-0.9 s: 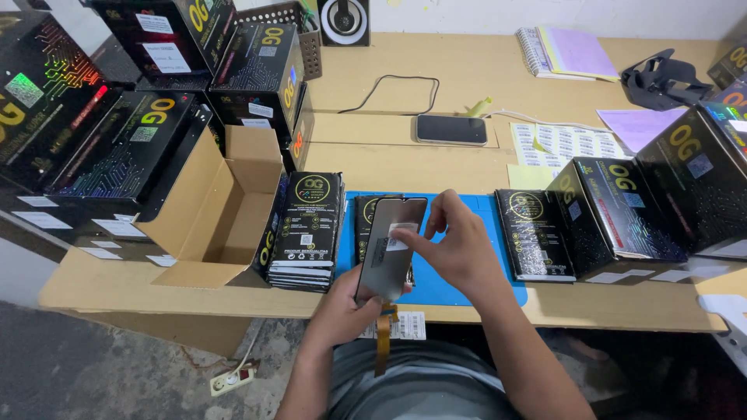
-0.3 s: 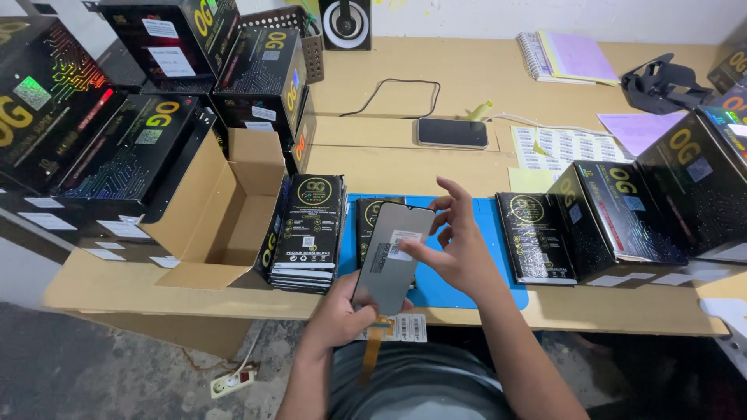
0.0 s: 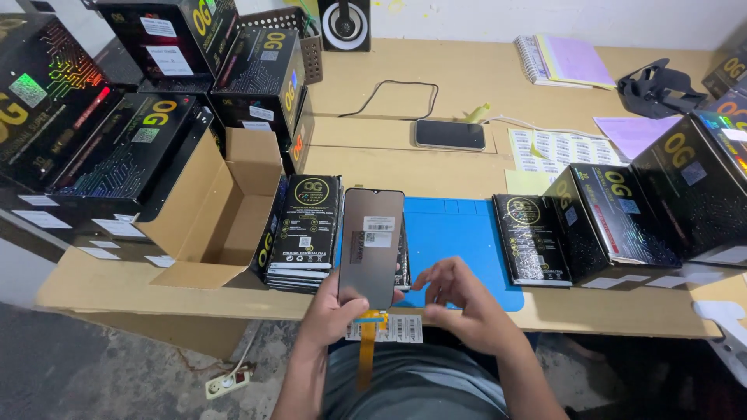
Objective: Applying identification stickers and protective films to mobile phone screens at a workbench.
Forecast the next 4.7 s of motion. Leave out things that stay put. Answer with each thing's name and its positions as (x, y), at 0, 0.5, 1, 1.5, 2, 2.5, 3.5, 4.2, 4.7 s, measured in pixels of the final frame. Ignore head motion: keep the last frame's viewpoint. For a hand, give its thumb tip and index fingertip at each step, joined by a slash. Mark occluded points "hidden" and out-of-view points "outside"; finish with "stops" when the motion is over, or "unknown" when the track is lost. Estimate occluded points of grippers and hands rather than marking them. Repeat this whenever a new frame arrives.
phone screen with orange flex cable: (371, 247) (371, 238) (472, 249) (496, 251) (507, 253) (512, 255) (528, 260) hidden hidden
black OG packaging sleeve: (404, 251) (404, 251) (404, 251) (404, 251) (409, 248) (416, 263) (473, 306) (489, 303) (481, 291)
left hand: (370, 301)/(382, 262) (374, 285)/(382, 250) (450, 295)/(454, 248) (440, 286)/(420, 235) (424, 302)/(400, 311) (415, 299)/(400, 237) (452, 350)/(449, 268) (469, 351)/(445, 271) (485, 329)/(431, 246)
right hand: (423, 307)/(430, 288) (448, 366)/(423, 327) (493, 313)/(459, 251) (489, 283)/(483, 269) (502, 285)/(497, 267) (509, 287)/(507, 270) (520, 292)/(517, 269) (525, 296)/(489, 259) (456, 374)/(457, 315)

